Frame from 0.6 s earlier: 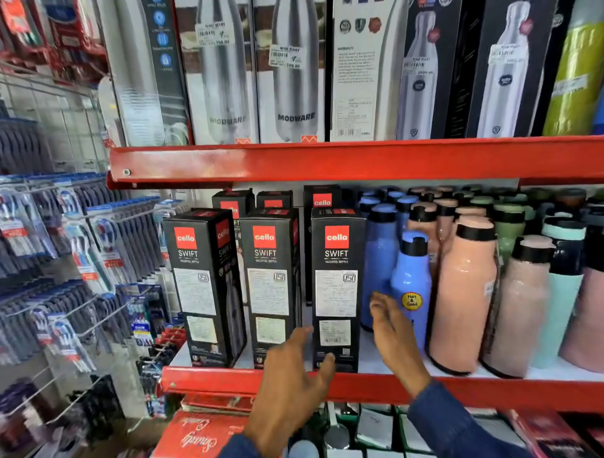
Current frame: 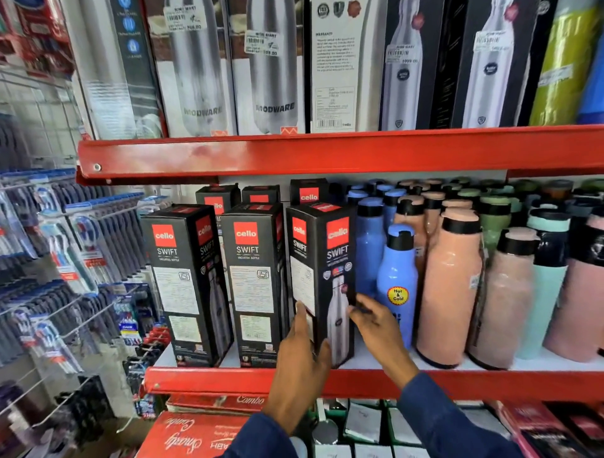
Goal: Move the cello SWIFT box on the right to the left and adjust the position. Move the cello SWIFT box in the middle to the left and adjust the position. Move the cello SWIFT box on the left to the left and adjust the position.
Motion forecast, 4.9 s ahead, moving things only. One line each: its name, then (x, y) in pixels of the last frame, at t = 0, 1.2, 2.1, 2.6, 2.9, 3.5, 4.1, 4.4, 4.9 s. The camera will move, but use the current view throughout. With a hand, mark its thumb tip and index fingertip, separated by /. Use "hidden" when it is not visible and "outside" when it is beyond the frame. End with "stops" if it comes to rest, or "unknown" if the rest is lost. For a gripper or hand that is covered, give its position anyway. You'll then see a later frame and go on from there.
black cello SWIFT box: (255, 283) (255, 283) (231, 277) (256, 274) (253, 285) stops
black cello SWIFT box: (188, 283) (188, 283) (188, 283) (188, 283) (188, 283) (188, 283) (164, 268) (180, 278) (195, 281)
left hand: (328, 339)/(300, 296) (256, 335)/(234, 307) (236, 344)/(204, 293) (235, 324)/(231, 284) (239, 330)/(232, 293) (200, 332)/(162, 301) (172, 325)/(148, 283) (172, 328)/(181, 295) (179, 324)/(183, 306)
right hand: (349, 312)/(352, 297) (292, 338)/(289, 311) (272, 321)/(285, 290) (269, 321)/(279, 295) (268, 330)/(281, 305) (217, 329)/(215, 298) (184, 319)/(203, 287) (200, 323)/(205, 304) (206, 337)/(215, 310)

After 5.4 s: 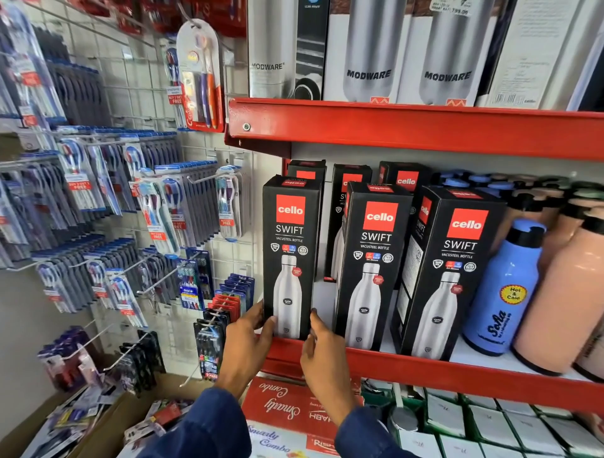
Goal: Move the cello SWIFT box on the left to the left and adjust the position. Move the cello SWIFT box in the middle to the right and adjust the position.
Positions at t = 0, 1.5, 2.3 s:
left hand: (273, 321)/(269, 306) (338, 337)/(324, 305) (372, 348)/(380, 325)
right hand: (308, 336)/(311, 306) (376, 347)/(380, 323) (465, 361)/(462, 351)

